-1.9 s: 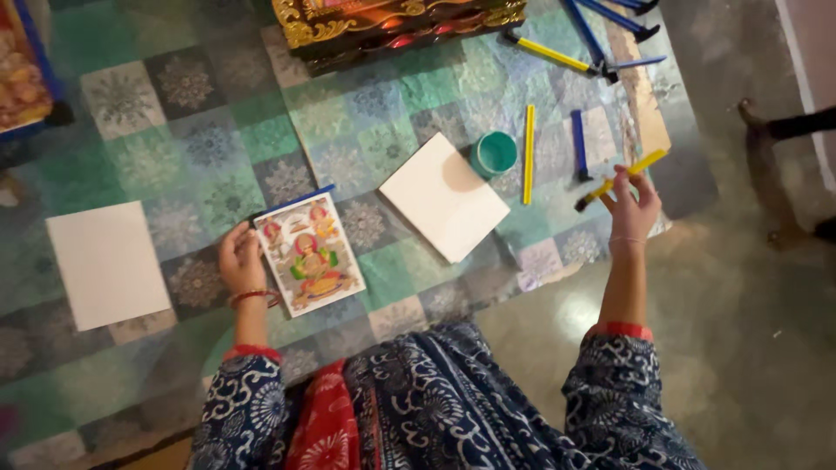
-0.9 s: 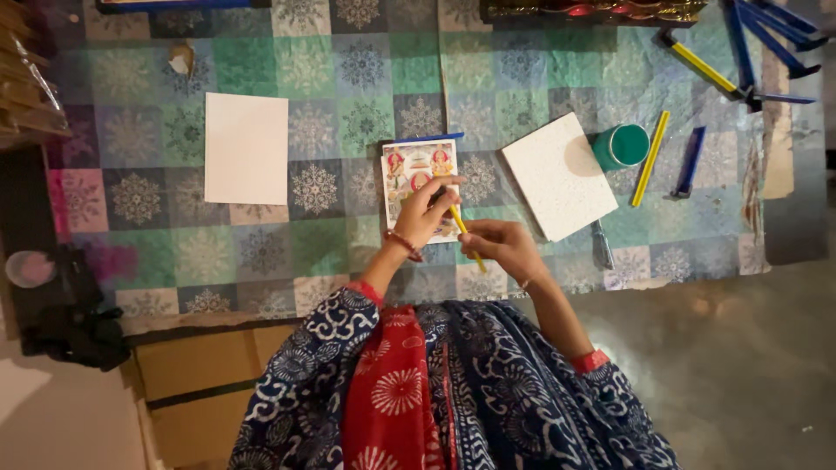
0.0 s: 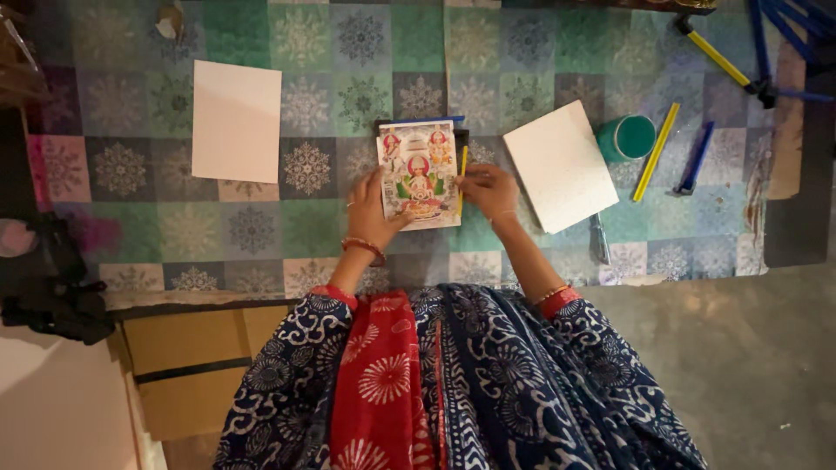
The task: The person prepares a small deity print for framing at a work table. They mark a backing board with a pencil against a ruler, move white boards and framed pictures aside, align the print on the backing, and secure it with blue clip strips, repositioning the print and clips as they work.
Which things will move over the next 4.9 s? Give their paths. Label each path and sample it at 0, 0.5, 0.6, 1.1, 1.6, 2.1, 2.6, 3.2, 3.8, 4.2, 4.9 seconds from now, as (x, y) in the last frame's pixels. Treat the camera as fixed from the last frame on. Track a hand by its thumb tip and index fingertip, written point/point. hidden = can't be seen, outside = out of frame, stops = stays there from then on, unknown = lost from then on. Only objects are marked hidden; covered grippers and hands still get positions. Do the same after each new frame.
small deity print: (419, 176) (425, 174) (426, 172) (421, 173) (437, 165) (437, 165) (437, 165) (437, 165) (437, 165) (429, 164) (427, 162)
short yellow strip with black corner: (462, 176) (483, 207) (492, 209) (508, 198) (486, 174) (486, 163) (680, 212) (712, 120) stops
short blue strip with black corner: (698, 158) (698, 158) (698, 158) (698, 158) (698, 158) (698, 158) (698, 158) (754, 129) (521, 171) (475, 158) (482, 156)
left hand: (415, 215)/(382, 160) (412, 228)/(391, 171) (418, 230)/(393, 171) (409, 240)/(384, 183) (419, 227)/(392, 175) (422, 220)/(391, 177) (414, 226)/(388, 183) (439, 218)/(398, 178) (408, 156)/(382, 129) (404, 143)/(390, 114) (448, 230)/(451, 181)
right hand: (450, 172)/(460, 159) (478, 206)/(502, 180) (486, 209)/(509, 190) (494, 206)/(504, 188) (477, 176)/(487, 157) (475, 166)/(489, 147) (666, 212)/(688, 207) (772, 115)/(783, 105) (506, 159)/(505, 158) (457, 151)/(472, 143) (477, 136)/(482, 130)

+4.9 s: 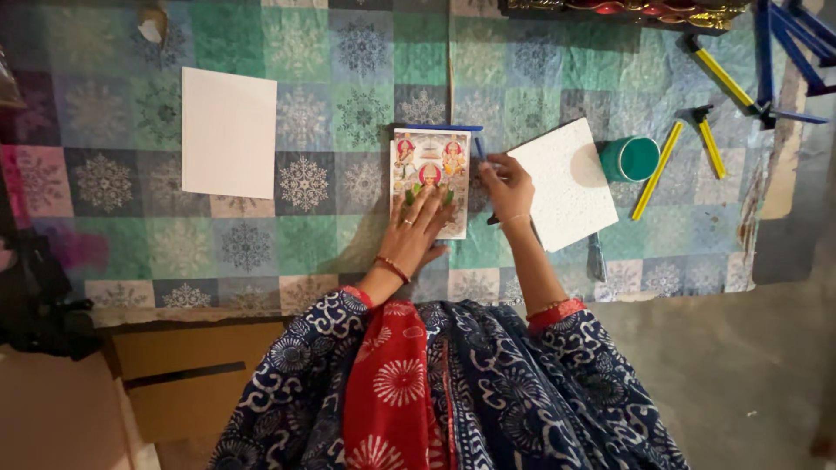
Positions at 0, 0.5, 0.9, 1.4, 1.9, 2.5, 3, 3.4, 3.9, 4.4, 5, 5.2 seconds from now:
short blue strip with black corner: (486, 178) (482, 175) (522, 208) (553, 193) (443, 252) (430, 240) (428, 239) (434, 236) (432, 234) (435, 235) (449, 229) (449, 229)
left hand: (449, 250)/(454, 202) (442, 239)/(443, 201) (515, 257)/(517, 207) (524, 211)/(522, 180) (413, 259)/(401, 244) (393, 235)/(386, 224) (392, 227)/(386, 220) (393, 228)/(388, 220) (399, 238)/(390, 219) (403, 239)/(390, 217) (413, 237)/(409, 222) (416, 235)/(408, 220)
right hand: (482, 158)/(487, 150) (482, 159)/(487, 154) (539, 192)/(529, 186) (574, 189)/(574, 176) (482, 249)/(480, 244) (462, 252)/(464, 246) (462, 249)/(466, 242) (475, 241)/(481, 222) (473, 236)/(475, 227) (455, 166)/(459, 136) (444, 141)/(435, 116) (444, 141)/(435, 117)

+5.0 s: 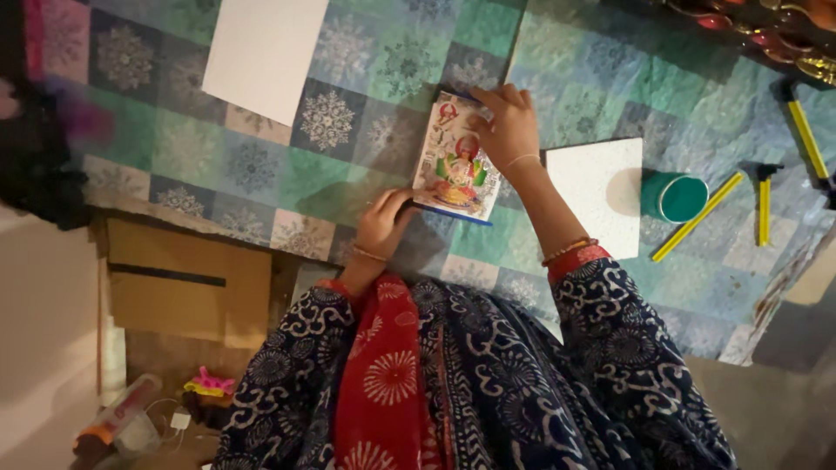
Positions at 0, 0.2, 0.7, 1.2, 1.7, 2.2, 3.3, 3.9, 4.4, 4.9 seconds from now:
long blue strip with black corner: outside outside outside outside outside outside outside outside (811, 155) (811, 155)
left hand: (413, 211)/(413, 194) (417, 210)/(413, 193) (423, 219)/(414, 183) (414, 209)/(402, 180) (418, 194)/(412, 169) (421, 195)/(411, 167) (456, 228)/(465, 194) stops
right hand: (475, 121)/(473, 91) (474, 121)/(472, 93) (435, 172)/(440, 125) (443, 177)/(454, 131) (490, 190)/(500, 164) (478, 199)/(495, 171) outside (820, 155)/outside (812, 169)/(822, 169) outside

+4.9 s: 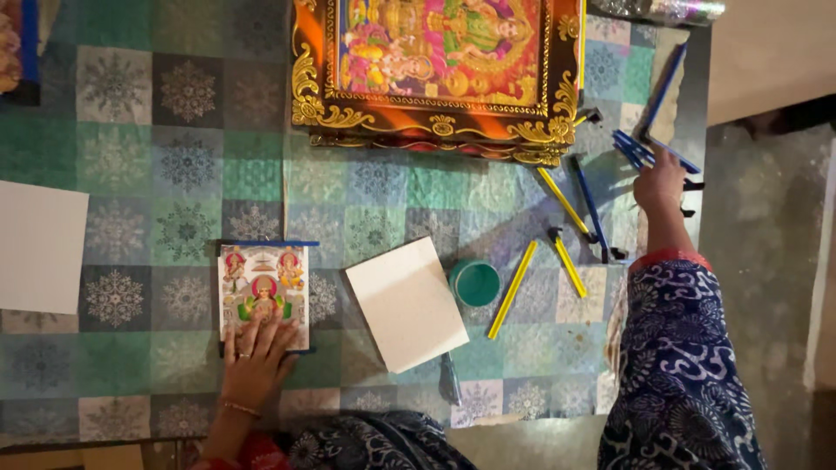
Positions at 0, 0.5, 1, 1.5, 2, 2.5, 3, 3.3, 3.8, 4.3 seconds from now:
long blue strip with black corner: (636, 145) (638, 185) (611, 229) (396, 338) (334, 337) (346, 322) (318, 310) (344, 307) (528, 312) (487, 264)
long blue strip with black corner: (631, 157) (626, 186) (602, 218) (602, 218) (602, 218) (602, 218) (602, 218) (602, 218) (602, 218) (604, 206)
left hand: (295, 357)/(293, 323) (299, 352)/(294, 320) (295, 355)/(283, 323) (250, 404)/(245, 365) (282, 375)/(289, 360) (231, 373)/(218, 345) (237, 355)/(202, 321) (241, 358)/(204, 321) (250, 343)/(214, 313) (255, 330)/(222, 304)
right hand: (643, 160)/(652, 133) (622, 180)/(630, 172) (625, 238)/(620, 232) (398, 347)/(408, 324) (314, 354)/(321, 329) (331, 353)/(348, 332) (313, 340)/(327, 316) (335, 338)/(351, 313) (512, 323)/(527, 311) (622, 237)/(634, 225)

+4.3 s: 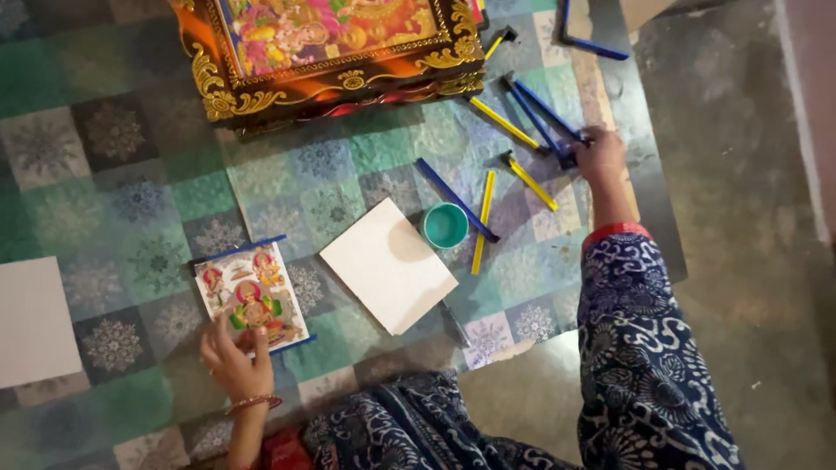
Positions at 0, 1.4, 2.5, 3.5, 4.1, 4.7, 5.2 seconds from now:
long blue strip with black corner: (551, 114) (324, 269) (314, 301) (498, 272) stops
left hand: (261, 329)/(221, 313) (262, 335)/(220, 315) (236, 342)/(205, 324) (226, 349)/(205, 329) (214, 350)/(196, 334) (208, 352)/(192, 340) (212, 342)/(196, 337)
right hand: (576, 137)/(584, 122) (344, 304)/(347, 292) (327, 337)/(327, 322) (479, 314)/(489, 306) (538, 167)/(542, 161) (662, 116)/(637, 97) (541, 44)/(569, 21)

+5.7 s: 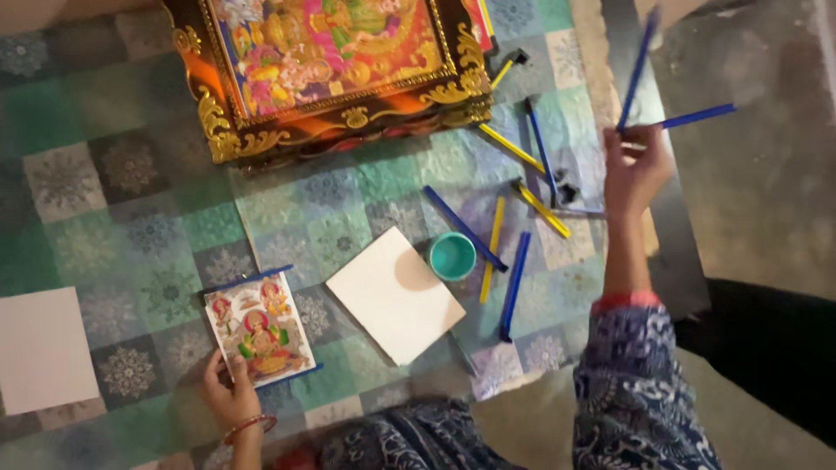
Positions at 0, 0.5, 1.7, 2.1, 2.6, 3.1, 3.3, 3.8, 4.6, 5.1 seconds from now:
L-shaped pair of joined blue strips: (622, 133) (380, 349) (345, 335) (357, 348) (400, 330) (399, 333) (406, 324) (556, 269) (555, 250) (555, 250)
left hand: (237, 355)/(221, 348) (254, 375)/(237, 352) (301, 395)/(300, 379) (267, 375)/(273, 364) (244, 367)/(229, 344) (241, 285)/(235, 262) (243, 279)/(244, 269) (234, 284)/(247, 271) (233, 292)/(244, 277) (238, 290)/(247, 277)
right hand: (609, 128)/(625, 131) (395, 327)/(394, 317) (353, 311)/(363, 287) (368, 323)/(377, 300) (409, 314)/(411, 299) (402, 318)/(406, 302) (410, 313)/(412, 297) (564, 257)/(558, 252) (536, 170)/(545, 156) (543, 173)/(549, 168)

